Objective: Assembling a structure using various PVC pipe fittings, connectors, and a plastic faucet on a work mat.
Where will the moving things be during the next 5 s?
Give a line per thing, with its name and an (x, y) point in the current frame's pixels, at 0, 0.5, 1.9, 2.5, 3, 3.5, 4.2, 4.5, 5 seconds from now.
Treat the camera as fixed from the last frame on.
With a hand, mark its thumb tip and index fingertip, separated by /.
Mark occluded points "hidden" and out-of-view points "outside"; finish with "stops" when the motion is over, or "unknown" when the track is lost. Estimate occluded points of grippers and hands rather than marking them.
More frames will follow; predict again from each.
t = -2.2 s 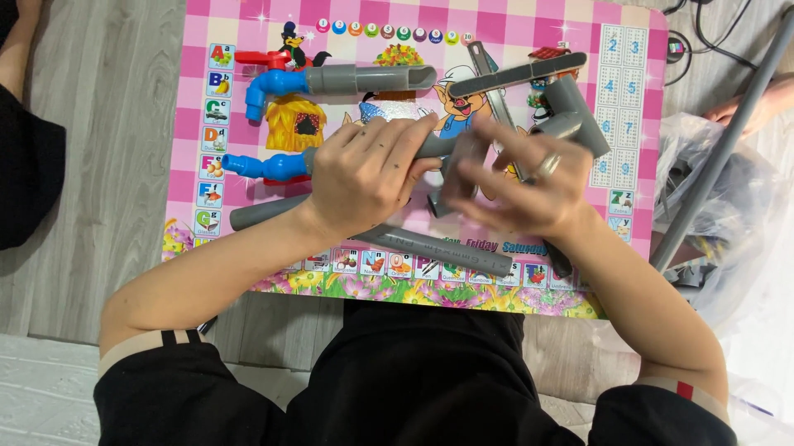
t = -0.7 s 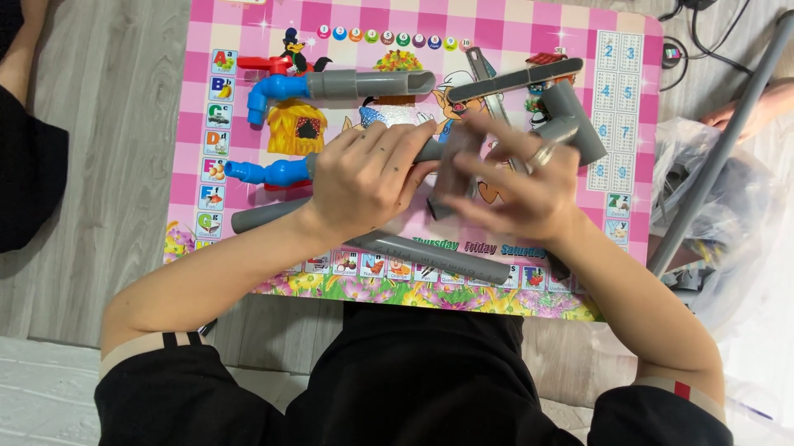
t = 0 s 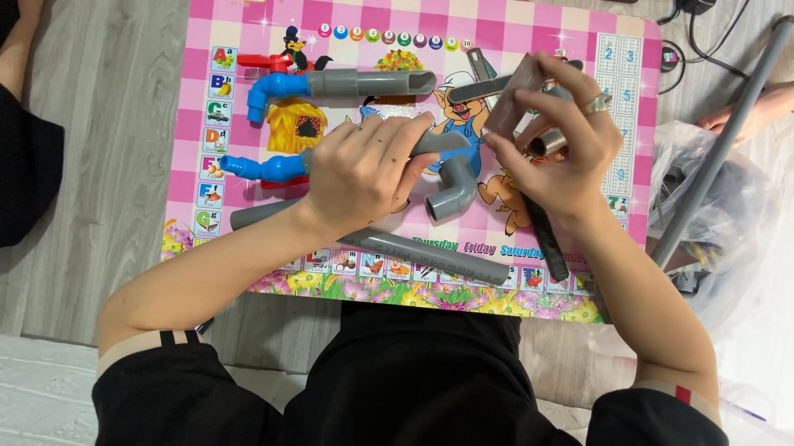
brown rectangular sandpaper piece: (511, 99) (434, 181) (485, 117) (464, 154) (461, 169) (456, 173) (472, 149) (476, 148) (562, 98)
left hand: (433, 143)/(425, 112) (430, 149)/(432, 113) (431, 143)/(425, 111) (431, 146)/(425, 114) (431, 149)/(429, 117) (437, 157)/(436, 121) (421, 150)/(433, 125) (416, 150)/(433, 121) (430, 145)/(431, 120)
right hand: (490, 130)/(521, 100) (428, 203)/(437, 179) (465, 150)/(488, 116) (450, 181)/(465, 141) (459, 185)/(469, 170) (466, 183)/(463, 177) (469, 166)/(477, 146) (471, 156)/(476, 143) (532, 122)/(568, 92)

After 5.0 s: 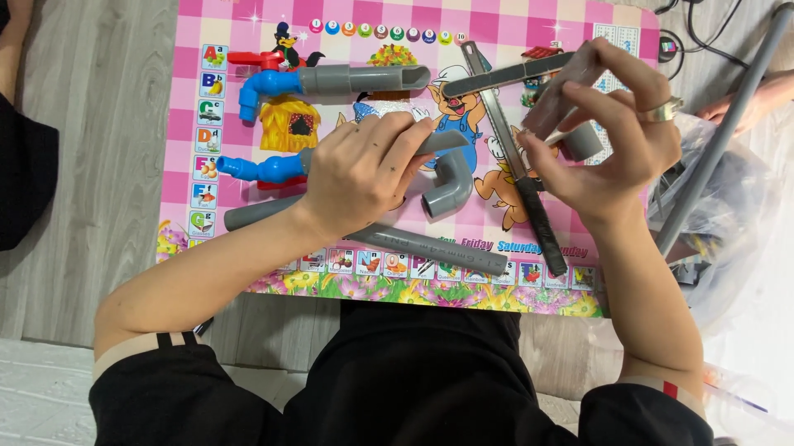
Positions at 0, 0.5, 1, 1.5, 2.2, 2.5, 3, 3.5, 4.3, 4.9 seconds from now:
brown rectangular sandpaper piece: (560, 94) (510, 132) (464, 171) (460, 155) (452, 155) (452, 155) (467, 143) (438, 173) (456, 152) (450, 153)
left hand: (426, 144)/(427, 118) (435, 151)/(423, 120) (417, 156)/(418, 125) (411, 163)/(427, 123) (417, 164)/(424, 133) (415, 168)/(423, 137) (416, 166)/(424, 134) (413, 167)/(418, 139) (415, 168)/(421, 140) (428, 160)/(423, 135)
right hand: (529, 119)/(566, 87) (487, 154)/(516, 125) (454, 179)/(462, 167) (458, 165)/(457, 154) (443, 176)/(446, 154) (444, 178)/(449, 158) (457, 170)/(466, 143) (437, 186)/(437, 174) (446, 173)/(448, 152) (440, 182)/(436, 155)

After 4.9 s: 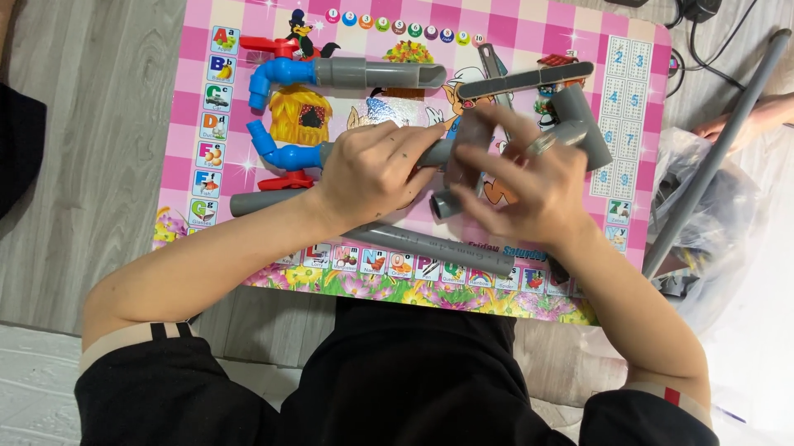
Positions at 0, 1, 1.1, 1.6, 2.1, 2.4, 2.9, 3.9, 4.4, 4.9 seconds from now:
brown rectangular sandpaper piece: (469, 147) (452, 163) (474, 139) (450, 166) (468, 149) (470, 146) (478, 143) (450, 174) (460, 163) (486, 134)
left hand: (444, 154)/(442, 128) (430, 155)/(437, 114) (429, 154)/(431, 126) (431, 149)/(433, 141) (422, 142)/(419, 149) (423, 141)/(420, 147) (430, 144)/(424, 150) stops
right hand: (456, 176)/(455, 148) (449, 174)/(452, 161) (463, 163)/(469, 137) (445, 180)/(448, 167) (458, 164)/(461, 152) (456, 165)/(461, 150) (464, 166)/(473, 144) (451, 200)/(447, 178) (456, 190)/(453, 167) (475, 160)/(478, 132)

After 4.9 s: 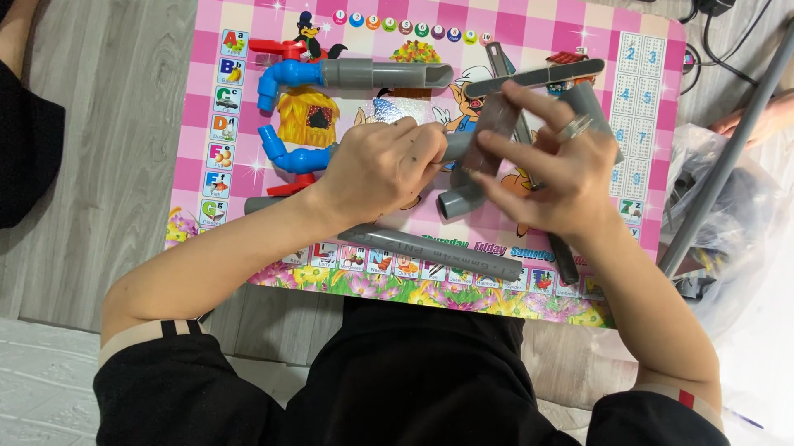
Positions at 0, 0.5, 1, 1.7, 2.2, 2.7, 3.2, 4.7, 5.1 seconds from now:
brown rectangular sandpaper piece: (490, 134) (480, 146) (532, 113) (513, 134) (479, 148) (497, 130) (460, 157) (469, 154) (458, 165)
left hand: (438, 147)/(431, 151) (437, 154)/(445, 129) (442, 152)/(453, 109) (433, 145)/(445, 102) (423, 142)/(438, 105) (433, 144)/(439, 99) (430, 150)/(440, 105) (419, 157)/(435, 118) (423, 156)/(436, 109)
right hand: (480, 160)/(482, 132) (475, 166)/(474, 145) (511, 147)/(531, 114) (495, 163)/(509, 135) (470, 169)/(471, 156) (483, 155)/(492, 133) (458, 171)/(456, 161) (462, 170)/(462, 164) (468, 168)/(453, 165)

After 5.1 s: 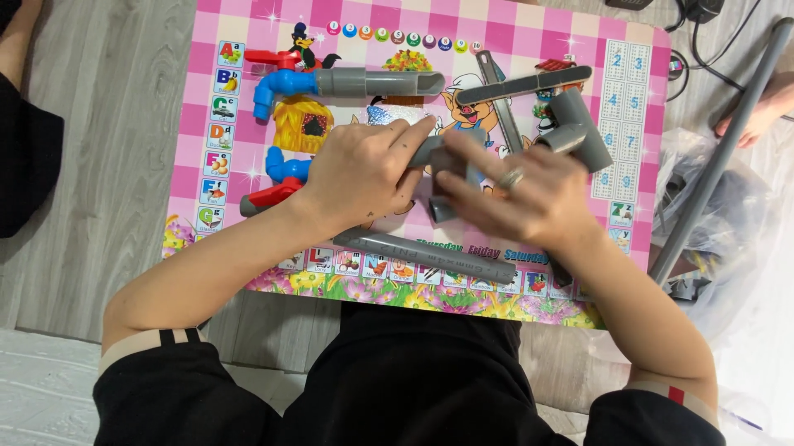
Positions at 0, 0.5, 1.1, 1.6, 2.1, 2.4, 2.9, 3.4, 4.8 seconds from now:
blue faucet with red handle on grey pipe: (303, 171) (300, 168) (300, 172) (299, 174) (296, 165) (305, 156) stops
brown rectangular sandpaper piece: (449, 170) (457, 162) (470, 153) (470, 153) (536, 118) (517, 137) (494, 157) (503, 138) (493, 136)
left hand: (415, 161)/(427, 115) (413, 161)/(425, 116) (412, 161)/(425, 115) (412, 158)/(422, 111) (413, 148)/(424, 96) (402, 129)/(431, 81) (432, 138)/(439, 96) (409, 132)/(439, 112) (403, 121)/(439, 107)
right hand: (460, 172)/(444, 170) (452, 175)/(448, 166) (471, 154)/(463, 160) (461, 155)/(465, 154) (519, 135)/(531, 121) (497, 156)/(514, 133) (477, 164)/(489, 155) (482, 153)/(497, 139) (475, 162)/(484, 133)

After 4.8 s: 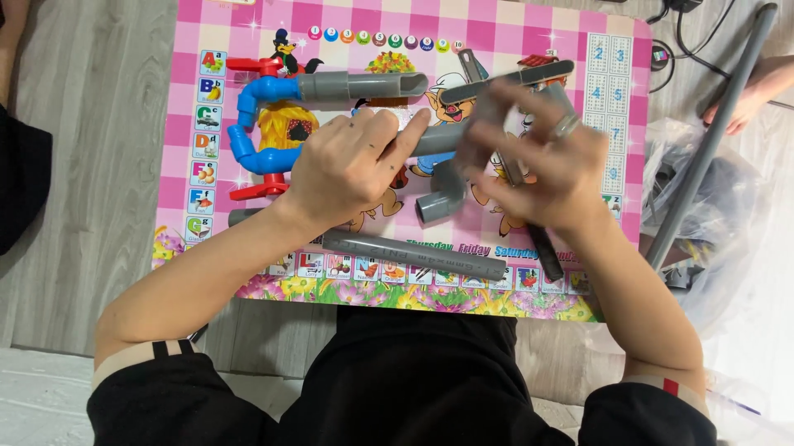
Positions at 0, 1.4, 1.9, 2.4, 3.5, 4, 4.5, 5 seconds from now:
brown rectangular sandpaper piece: (480, 134) (476, 137) (454, 149) (460, 140) (433, 171) (461, 142) (452, 158) (441, 170)
left hand: (389, 122)/(424, 107) (398, 134)/(429, 104) (416, 148)/(416, 111) (404, 154)/(409, 117) (421, 157)/(420, 122) (422, 155)/(420, 122) (424, 160)/(416, 127) (420, 164)/(420, 131)
right hand: (463, 161)/(471, 132) (458, 160)/(470, 129) (446, 167)/(450, 144) (448, 165)/(448, 136) (440, 186)/(421, 176) (457, 165)/(452, 141) (461, 168)/(442, 163) (450, 180)/(428, 169)

